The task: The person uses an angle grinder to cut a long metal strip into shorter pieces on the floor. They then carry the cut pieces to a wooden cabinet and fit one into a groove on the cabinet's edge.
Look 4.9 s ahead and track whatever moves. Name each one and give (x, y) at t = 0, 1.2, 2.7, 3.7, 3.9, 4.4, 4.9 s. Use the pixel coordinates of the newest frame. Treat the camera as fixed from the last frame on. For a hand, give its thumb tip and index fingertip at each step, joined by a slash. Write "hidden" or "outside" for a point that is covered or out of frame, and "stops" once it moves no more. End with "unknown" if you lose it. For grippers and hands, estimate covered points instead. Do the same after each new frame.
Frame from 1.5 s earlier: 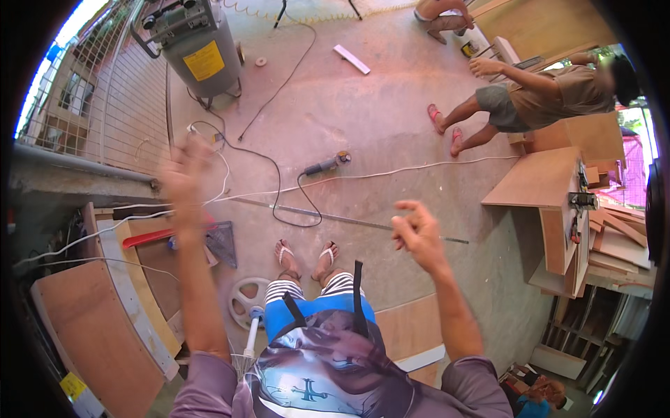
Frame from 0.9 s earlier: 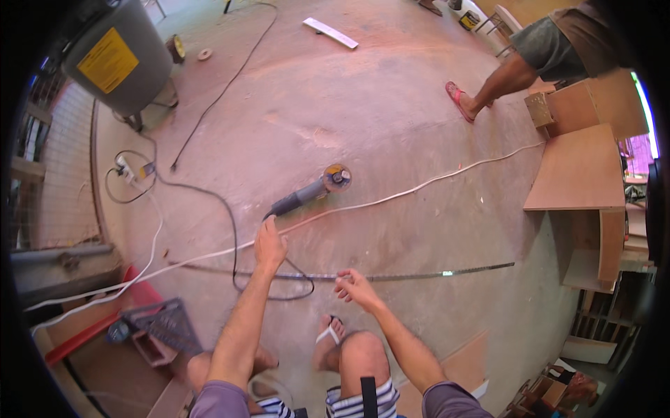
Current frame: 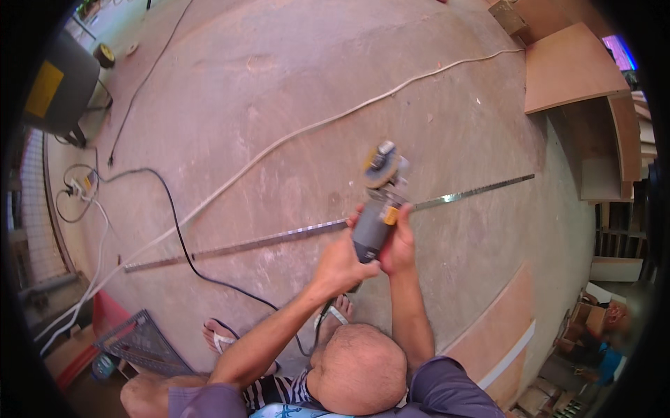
corded angle grinder: (380, 207) (407, 251) (393, 245) stops
left hand: (377, 265)/(358, 236) (404, 305)/(389, 271) (313, 235)/(322, 223) stops
right hand: (411, 207)/(365, 204) (402, 253)/(401, 251) (384, 251)/(396, 239) stops

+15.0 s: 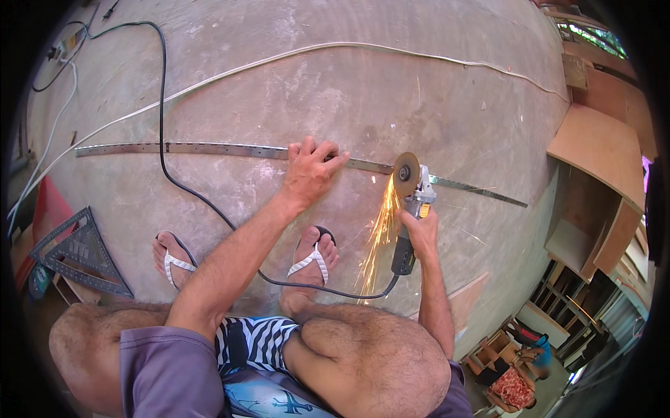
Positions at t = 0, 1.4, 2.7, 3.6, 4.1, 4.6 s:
corded angle grinder: (415, 207) (427, 220) (416, 234) (404, 234) stops
long metal strip: (341, 161) (344, 162) (368, 162) (359, 160) (316, 151) (309, 147)
left hand: (335, 167)/(349, 158) (334, 163)/(339, 153) (323, 163)/(334, 149) (319, 162)/(324, 148) (328, 161)/(336, 146) (334, 159)/(339, 149)
right hand: (398, 213)/(407, 203) (411, 221)/(421, 215) (402, 232)/(410, 227) (390, 233)/(396, 227) (391, 233)/(399, 225) (398, 226)/(405, 219)

